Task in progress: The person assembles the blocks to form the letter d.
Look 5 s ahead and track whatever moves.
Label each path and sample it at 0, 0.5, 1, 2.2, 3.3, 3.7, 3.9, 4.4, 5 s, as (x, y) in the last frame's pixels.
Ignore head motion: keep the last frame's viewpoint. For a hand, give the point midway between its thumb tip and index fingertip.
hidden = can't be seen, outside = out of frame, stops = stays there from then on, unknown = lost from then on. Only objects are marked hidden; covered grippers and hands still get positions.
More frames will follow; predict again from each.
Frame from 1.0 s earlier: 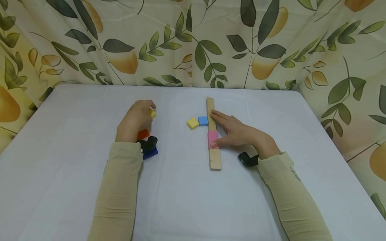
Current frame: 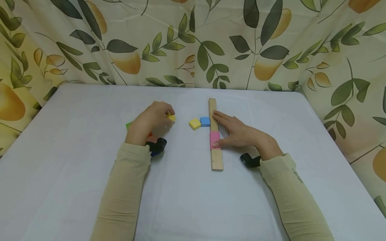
yellow square block: (171, 118) (181, 123) (187, 126) hidden hidden (186, 127) stops
left hand: (180, 119) (188, 123) (195, 128) (201, 123) (199, 121) (188, 110) (179, 110) (158, 112) (146, 121)

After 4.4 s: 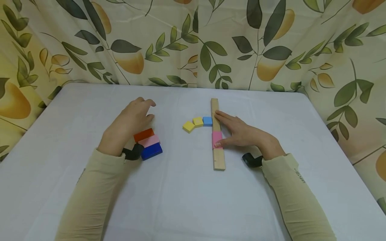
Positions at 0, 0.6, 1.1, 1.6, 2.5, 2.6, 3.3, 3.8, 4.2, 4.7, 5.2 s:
green square block: (135, 125) (135, 125) (138, 124) (140, 122) (156, 120) (160, 121) (172, 130) (175, 136) (180, 138) (184, 135) (186, 132)
left hand: (161, 112) (149, 121) (148, 125) (151, 122) (166, 120) (170, 122) (181, 130) (186, 137) (190, 139) (193, 135) (194, 132)

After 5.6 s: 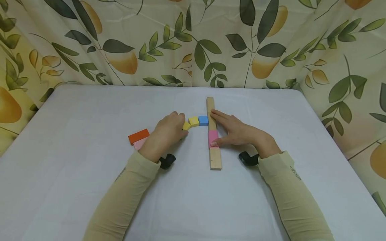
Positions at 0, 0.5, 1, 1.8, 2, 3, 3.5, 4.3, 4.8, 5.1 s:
left hand: (191, 130) (191, 127) (191, 127) (187, 129) (186, 129) (190, 130) (187, 122) (156, 127) (151, 132) (150, 132)

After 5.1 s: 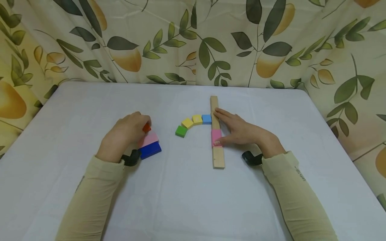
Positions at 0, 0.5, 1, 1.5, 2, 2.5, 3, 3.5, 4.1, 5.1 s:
red-orange rectangular block: (147, 128) (157, 121) (168, 126) (185, 145) (186, 153) (178, 153) (174, 146) stops
left hand: (154, 131) (166, 122) (180, 129) (196, 148) (194, 158) (186, 155) (183, 147) (183, 146) (183, 146) (185, 148)

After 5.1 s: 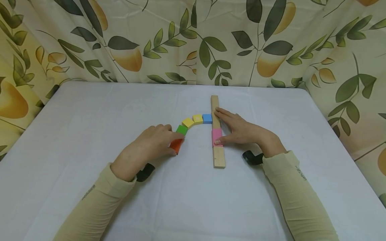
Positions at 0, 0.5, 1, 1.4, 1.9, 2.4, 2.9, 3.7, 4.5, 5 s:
light pink rectangular block: (150, 137) (150, 137) (150, 137) (153, 134) (162, 132) (176, 144) (184, 154) (188, 160) (186, 160) (181, 159)
left hand: (186, 148) (180, 142) (165, 136) (159, 134) (169, 133) (183, 144) (192, 155) (196, 159) (195, 160) (188, 149)

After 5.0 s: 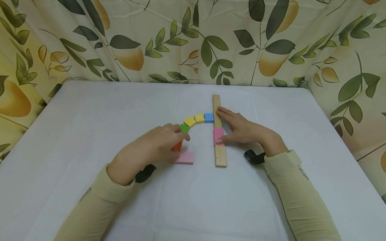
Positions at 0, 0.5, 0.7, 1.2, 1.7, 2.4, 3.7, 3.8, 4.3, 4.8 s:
dark blue rectangular block: (153, 147) (153, 147) (153, 147) (158, 146) (160, 141) (182, 135) (212, 158) (212, 158) (210, 160) (207, 160)
left hand: (190, 148) (173, 142) (166, 146) (163, 149) (166, 143) (188, 137) (218, 158) (218, 159) (216, 159) (208, 159)

